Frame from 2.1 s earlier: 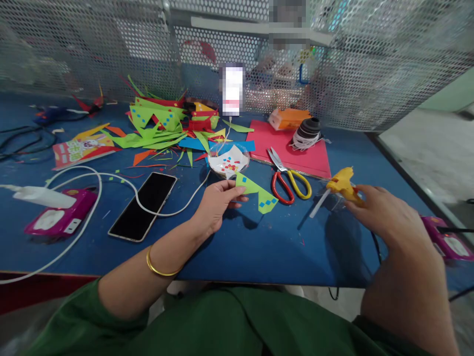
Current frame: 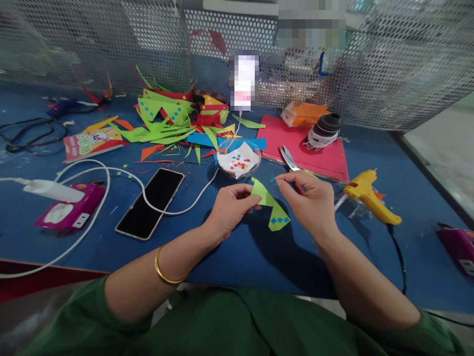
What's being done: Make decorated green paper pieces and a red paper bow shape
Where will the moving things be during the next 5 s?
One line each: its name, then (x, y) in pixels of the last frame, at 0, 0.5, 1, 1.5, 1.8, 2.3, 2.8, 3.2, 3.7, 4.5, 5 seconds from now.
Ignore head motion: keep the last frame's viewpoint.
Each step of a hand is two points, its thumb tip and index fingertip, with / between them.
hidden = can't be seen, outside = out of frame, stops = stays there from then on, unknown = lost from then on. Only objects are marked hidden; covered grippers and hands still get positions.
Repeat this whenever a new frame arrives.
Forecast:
green paper cutout with blue diamonds: (270, 203) (261, 208) (266, 210) stops
scissors with red and yellow handles: (291, 163) (291, 163) (291, 163) (291, 163) (291, 163) (295, 170) (306, 183) (301, 214) (298, 218) (301, 223) (300, 225)
tiny blue paper diamond: (273, 180) (274, 188) (266, 191) (266, 194) (264, 193) (261, 189) (261, 189) hidden hidden hidden hidden
left hand: (265, 197)/(264, 196) (254, 193)/(259, 187) (263, 193)/(264, 191) (266, 196)/(262, 194) (266, 195)/(262, 194) (263, 191)/(259, 190) (264, 189)/(256, 188) (264, 188)/(257, 188) (263, 189)/(259, 190) (265, 193)/(263, 192) (266, 194)/(262, 192)
right hand: (279, 180)/(274, 184) (277, 186)/(273, 188) (271, 190)/(267, 195) (269, 190)/(266, 197) (268, 192)/(264, 199) (303, 192)/(303, 180) (301, 205)/(296, 173) (291, 240)/(293, 206) (288, 239)/(284, 206) (289, 242)/(283, 211) (287, 245)/(282, 215)

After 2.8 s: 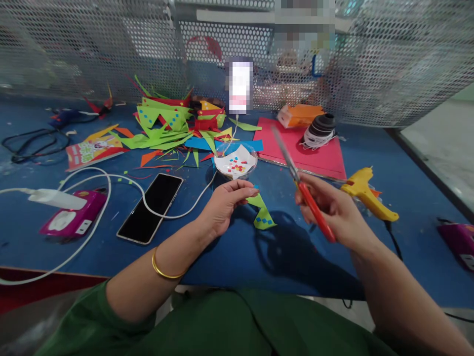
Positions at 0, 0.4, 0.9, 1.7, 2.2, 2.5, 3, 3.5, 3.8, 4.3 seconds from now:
scissors with red and yellow handles: (299, 184) (296, 214) (293, 218) (296, 223) (296, 225) (299, 199) (286, 188) (291, 187) stops
tiny blue paper diamond: (257, 191) hidden hidden hidden hidden (260, 190) (262, 193) (262, 194) (262, 193) (274, 186)
left hand: (260, 191)/(253, 190) (260, 190)/(253, 190) (259, 191)/(255, 192) (261, 194)/(259, 194) (262, 195)/(258, 194) (263, 191)/(258, 192) (265, 195)/(260, 193) (264, 196)/(258, 194) (265, 197)/(259, 194) (250, 192)/(249, 192)
right hand: (296, 205)/(291, 174) (288, 241)/(290, 206) (285, 239)/(281, 207) (287, 242)/(280, 212) (285, 245)/(279, 216) (295, 213)/(299, 194) (286, 197)/(289, 196) (268, 194)/(264, 198) (267, 194)/(264, 197) (276, 187)/(275, 189)

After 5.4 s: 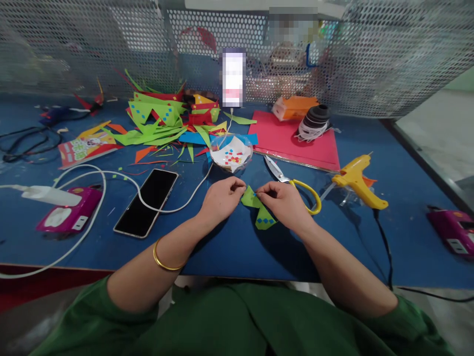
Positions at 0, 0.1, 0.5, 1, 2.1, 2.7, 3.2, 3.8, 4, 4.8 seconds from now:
green paper cutout with blue diamonds: (260, 208) (262, 211) (269, 216) (259, 197) (258, 199) (254, 202) (256, 202) (257, 200) (256, 200) (254, 192)
left hand: (245, 189)/(248, 190) (248, 192)/(249, 191) (255, 215)/(252, 196) (251, 192)/(245, 182) (254, 191)/(253, 191) (253, 188)/(253, 193) (256, 191)/(254, 193) (256, 188)/(256, 196) (255, 189)/(257, 194) (257, 189)/(259, 192)
right hand: (259, 194)/(257, 197) (260, 193)/(257, 197) (257, 191)/(258, 194) (261, 190)/(259, 194) (267, 187)/(263, 190) (261, 196)/(255, 201) (260, 189)/(259, 192) (262, 190)/(260, 192) stops

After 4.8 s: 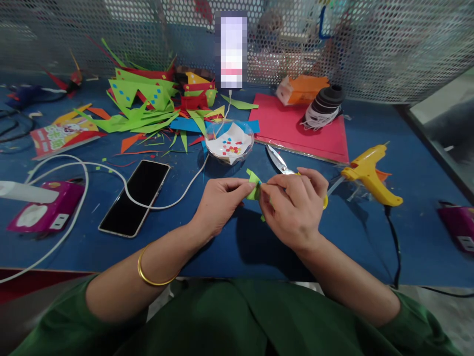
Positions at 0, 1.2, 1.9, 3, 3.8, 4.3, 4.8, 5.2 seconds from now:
green paper cutout with blue diamonds: (255, 189) (258, 203) (262, 193) (261, 194) (265, 200) stops
right hand: (266, 185)/(262, 194) (262, 188)/(263, 191) (266, 187)/(264, 182) (267, 182)/(266, 180) (263, 187)/(262, 184) (261, 190)/(261, 184) (262, 188)/(263, 182) (257, 189)/(262, 183)

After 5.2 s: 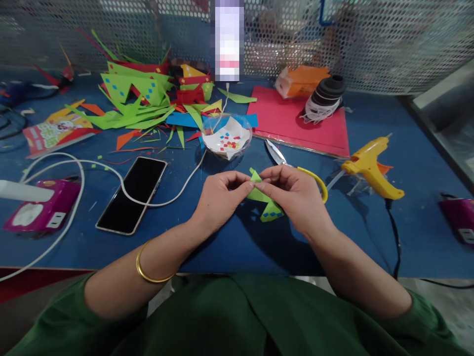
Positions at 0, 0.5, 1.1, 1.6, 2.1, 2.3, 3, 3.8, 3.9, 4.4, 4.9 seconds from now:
green paper cutout with blue diamonds: (263, 198) (266, 196) (268, 195) (263, 195) (259, 198) (259, 198) (263, 185) (261, 181) (260, 181) (252, 173) (251, 169)
yellow hot glue gun: (367, 160) (367, 160) (367, 160) (367, 160) (367, 160) (367, 160) (367, 160) (398, 155) (399, 158) (299, 202) (283, 204)
tiny blue paper diamond: (260, 182) (261, 182) (262, 181) hidden hidden hidden (252, 168) (249, 167) (249, 167) (243, 161) (244, 161)
left hand: (258, 183)/(255, 186) (261, 183)/(257, 188) (264, 185)/(256, 188) (261, 181)/(254, 184) (263, 180)/(246, 190) (263, 178)/(249, 189) (256, 177)/(251, 183) (253, 175)/(248, 180) (251, 175)/(248, 179) (249, 172)/(247, 176) (249, 172)/(250, 174)
right hand: (255, 184)/(260, 179) (262, 182)/(264, 174) (266, 175)/(266, 171) (260, 185)/(263, 179) (256, 188)/(258, 181) (258, 187)/(259, 180) (357, 165)/(369, 149) (384, 181)/(410, 154) (384, 178)/(406, 154) (283, 210)/(288, 201) (272, 208)/(278, 205)

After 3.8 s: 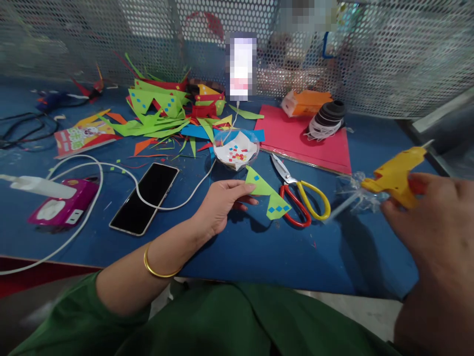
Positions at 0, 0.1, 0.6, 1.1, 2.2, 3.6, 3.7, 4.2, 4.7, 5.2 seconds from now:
green paper cutout with blue diamonds: (267, 192) (267, 191) (259, 184) (259, 180) (259, 180) (258, 180) (258, 180) (258, 180) (261, 184) (263, 174)
yellow hot glue gun: (396, 175) (397, 178) (304, 213) (290, 216) (292, 215) (292, 216) (295, 217) (295, 217) (306, 205) (332, 187)
tiny blue paper diamond: (256, 178) (256, 178) (252, 172) (252, 172) (253, 173) (252, 173) (252, 173) (252, 173) (252, 174) (245, 159)
left hand: (260, 186)/(255, 190) (259, 186)/(255, 189) (257, 183)/(254, 186) (256, 183)/(257, 184) (259, 184)/(258, 185) (257, 184)/(257, 184) (257, 185)/(258, 185) (256, 184)/(257, 185) (256, 185)/(255, 187) (252, 172)/(250, 175)
right hand: (385, 199)/(409, 175) (386, 196)/(406, 175) (287, 220)/(292, 212) (277, 218)/(283, 215) (277, 218)/(285, 217) (276, 218)/(287, 219) (277, 218)/(288, 220) (277, 219)/(287, 220) (288, 212)/(290, 209) (316, 190)/(317, 196)

